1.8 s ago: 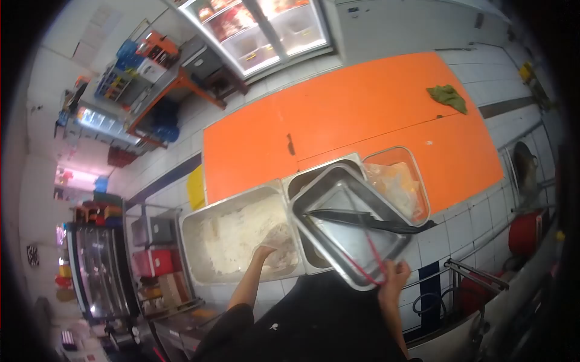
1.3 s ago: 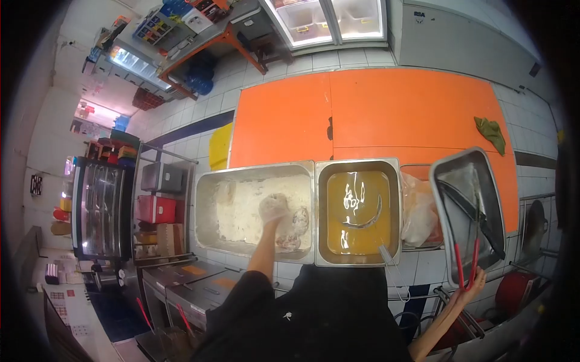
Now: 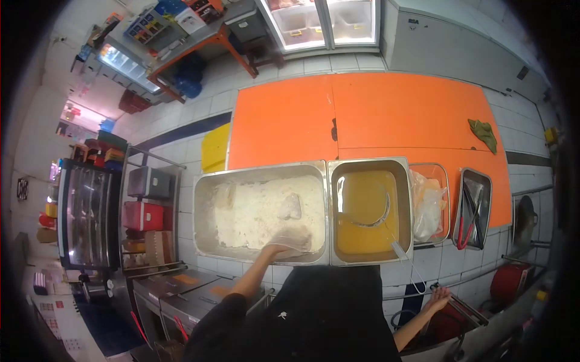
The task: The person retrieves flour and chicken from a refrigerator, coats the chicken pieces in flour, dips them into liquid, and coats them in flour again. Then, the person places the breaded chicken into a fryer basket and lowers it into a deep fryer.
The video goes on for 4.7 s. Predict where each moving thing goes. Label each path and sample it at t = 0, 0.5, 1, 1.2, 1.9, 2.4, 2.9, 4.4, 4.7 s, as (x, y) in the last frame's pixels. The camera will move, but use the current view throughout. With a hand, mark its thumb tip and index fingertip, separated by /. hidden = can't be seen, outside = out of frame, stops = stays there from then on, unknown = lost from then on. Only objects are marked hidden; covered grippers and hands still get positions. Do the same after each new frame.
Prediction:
long-handled mesh strainer: (368, 205) (368, 205) (368, 205) (368, 205) (368, 205) (362, 202) (388, 198) (365, 200) (368, 205)
chicken piece: (290, 207) (299, 205) (287, 207) (287, 207) (287, 207) (289, 203) (306, 228) (367, 196) (373, 201)
chicken piece: hidden hidden hidden hidden hidden hidden (298, 226) (355, 195) (360, 197)
left hand: (302, 242)/(304, 234) (309, 214)/(308, 208) (303, 248)/(306, 232) (303, 228)/(302, 216) (311, 242)/(314, 231) (293, 208)/(289, 204) (306, 231)/(305, 227) (298, 220)/(301, 215) (298, 234)/(301, 228)
right hand: (452, 292)/(449, 284) (409, 304)/(405, 297) (437, 297)/(434, 290) (435, 288)/(432, 281) (404, 276)/(395, 281) (364, 278)/(364, 281) (369, 293)/(372, 292) (342, 276)/(340, 279) (339, 290)/(339, 293)

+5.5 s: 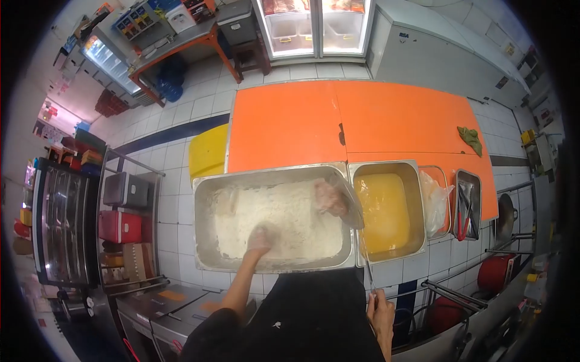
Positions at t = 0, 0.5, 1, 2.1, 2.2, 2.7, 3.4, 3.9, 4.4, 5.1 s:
long-handled mesh strainer: (348, 201) (398, 189) (392, 206) (380, 203) stops
chicken piece: (324, 192) (294, 212) (294, 212) hidden hidden (304, 206) (308, 204) stops
chicken piece: (335, 205) (320, 243) (320, 243) (320, 243) (320, 243) (320, 243) (320, 243) (320, 243) (320, 243) (302, 240)
left hand: (274, 237)/(271, 234) (335, 248)/(333, 241) (293, 203)/(290, 201) (334, 224)/(327, 217) (332, 238)/(328, 228) (311, 214)/(310, 211) (288, 214)/(285, 212) (330, 245)/(327, 236) (308, 239)/(303, 229) (307, 247)/(302, 241)
right hand: (373, 295)/(375, 296) (388, 287)/(391, 290) (389, 285)/(390, 287) (383, 296)/(378, 295) (379, 296)/(375, 295) (361, 306)/(358, 305) (365, 301)/(363, 299) (365, 302)/(362, 300) (363, 303)/(360, 302) (372, 303)/(367, 303)

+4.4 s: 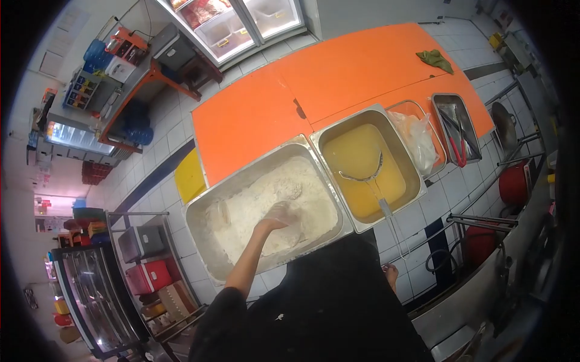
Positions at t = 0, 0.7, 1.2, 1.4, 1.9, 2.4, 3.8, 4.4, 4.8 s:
long-handled mesh strainer: (361, 160) (361, 160) (361, 160) (361, 160) (361, 160) (361, 160) (361, 163) (365, 147) (365, 156)
chicken piece: (288, 189) (288, 189) (288, 189) (288, 189) (288, 189) (288, 189) (291, 206) (294, 211) (327, 158)
chicken piece: (288, 232) (291, 228) (287, 212) (287, 212) (275, 207) (285, 218) (300, 217) (307, 225) (343, 184)
left hand: (300, 223)/(294, 215) (304, 230)/(298, 227) (313, 233)/(316, 225) (332, 222)/(331, 216) (278, 210)/(273, 206) (294, 215)/(286, 211) (300, 217)/(286, 211) (303, 221)/(293, 214) (339, 180)/(327, 164)
right hand: (387, 263)/(384, 263) (396, 261)/(392, 262) (391, 264)/(388, 264) (390, 262)/(387, 261) (388, 256)/(386, 256) (390, 255)/(387, 255) (394, 221)/(378, 235) (396, 234)/(398, 242) (397, 247)/(387, 264)

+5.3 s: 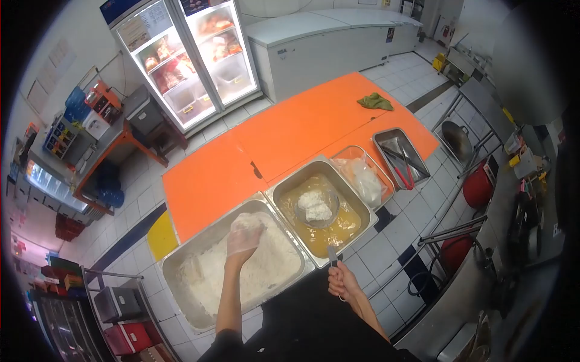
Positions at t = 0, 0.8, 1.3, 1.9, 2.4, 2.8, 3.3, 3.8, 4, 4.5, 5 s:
long-handled mesh strainer: (316, 205) (320, 208) (320, 206) (314, 201) (275, 214) (321, 195) (322, 202) (314, 203) stops
chicken piece: (311, 200) (312, 197) (311, 196) (303, 190) (248, 249) (248, 249) (247, 248) (248, 240) (247, 246) stops
chicken piece: (319, 212) (322, 210) (320, 210) (314, 206) (262, 261) stops
left hand: (264, 228)/(257, 222) (274, 261)/(268, 259) (272, 260)/(261, 261) (265, 264)/(261, 265) (262, 285)/(259, 289) (293, 252)/(297, 251) (243, 243)/(243, 247) (247, 229)/(242, 230) (269, 231)/(266, 231) (292, 271)/(289, 273) (248, 254)/(241, 255)
right hand: (340, 259)/(335, 275) (348, 268)/(343, 286) (352, 268)/(347, 287) (350, 271)/(348, 291) (333, 275)/(338, 280) (354, 269)/(355, 286) (353, 259)/(351, 277) (360, 242)/(347, 254) (379, 248)/(368, 254) (386, 259)/(379, 261) (383, 256)/(378, 258)

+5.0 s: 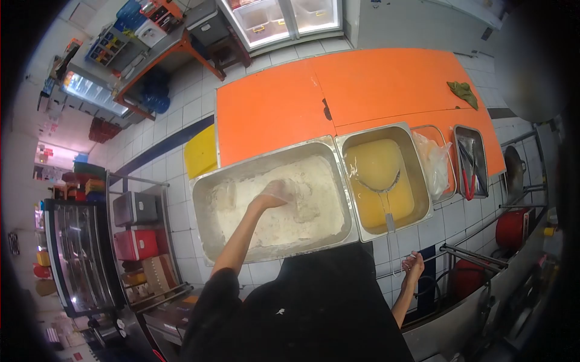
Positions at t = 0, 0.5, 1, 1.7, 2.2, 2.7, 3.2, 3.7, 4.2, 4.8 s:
chicken piece: (296, 190) (299, 193) (299, 193) (299, 193) (299, 193) (299, 193) (280, 188) (286, 183) (293, 195) (297, 181)
chicken piece: (306, 213) (306, 213) (308, 216) hidden hidden hidden (298, 198) stops
left hand: (295, 201)/(286, 199) (290, 180)/(284, 177) (316, 215)/(305, 204) (314, 219)/(309, 217) (332, 228)/(327, 217) (326, 235)/(319, 221) (291, 198)/(279, 192) (327, 230)/(323, 228) (306, 199)/(297, 198) (290, 199)/(284, 201)
right hand: (420, 254)/(413, 253) (420, 255)/(414, 253) (417, 254)/(411, 253) (418, 255)/(412, 255) (417, 257)/(412, 256) (419, 256)/(414, 255) (420, 254)/(415, 252) (419, 258)/(414, 256) (444, 249)/(439, 246) (280, 220)/(287, 216)

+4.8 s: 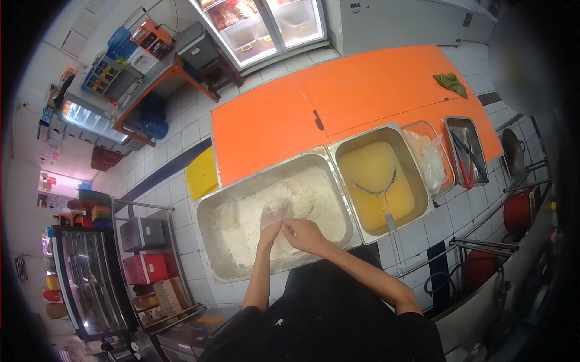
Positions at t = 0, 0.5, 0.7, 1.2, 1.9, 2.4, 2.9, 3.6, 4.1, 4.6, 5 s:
chicken piece: (281, 192) (281, 192) (281, 192) (281, 192) (281, 192) (281, 192) (305, 196) (310, 197) (302, 197) (316, 192) (312, 205)
chicken piece: (298, 208) (298, 208) (298, 208) (303, 214) (311, 223) (309, 202) hidden hidden hidden hidden hidden
left hand: (290, 211)/(285, 213) (286, 207)/(289, 205) (291, 217)/(287, 202) (327, 218)/(318, 202) (325, 230)/(325, 222) (309, 241)/(312, 236) (315, 215)/(313, 210) (320, 204)/(314, 193) (334, 222)/(333, 208) (329, 199)/(321, 190) (323, 211)/(323, 204)
right hand: (281, 231)/(288, 227) (287, 228)/(292, 229) (287, 250)/(293, 249) (324, 233)/(331, 235) (328, 228)/(335, 233) (329, 228)/(335, 234) (330, 227)/(338, 235) (329, 230)/(335, 235) (332, 226)/(337, 233) stops

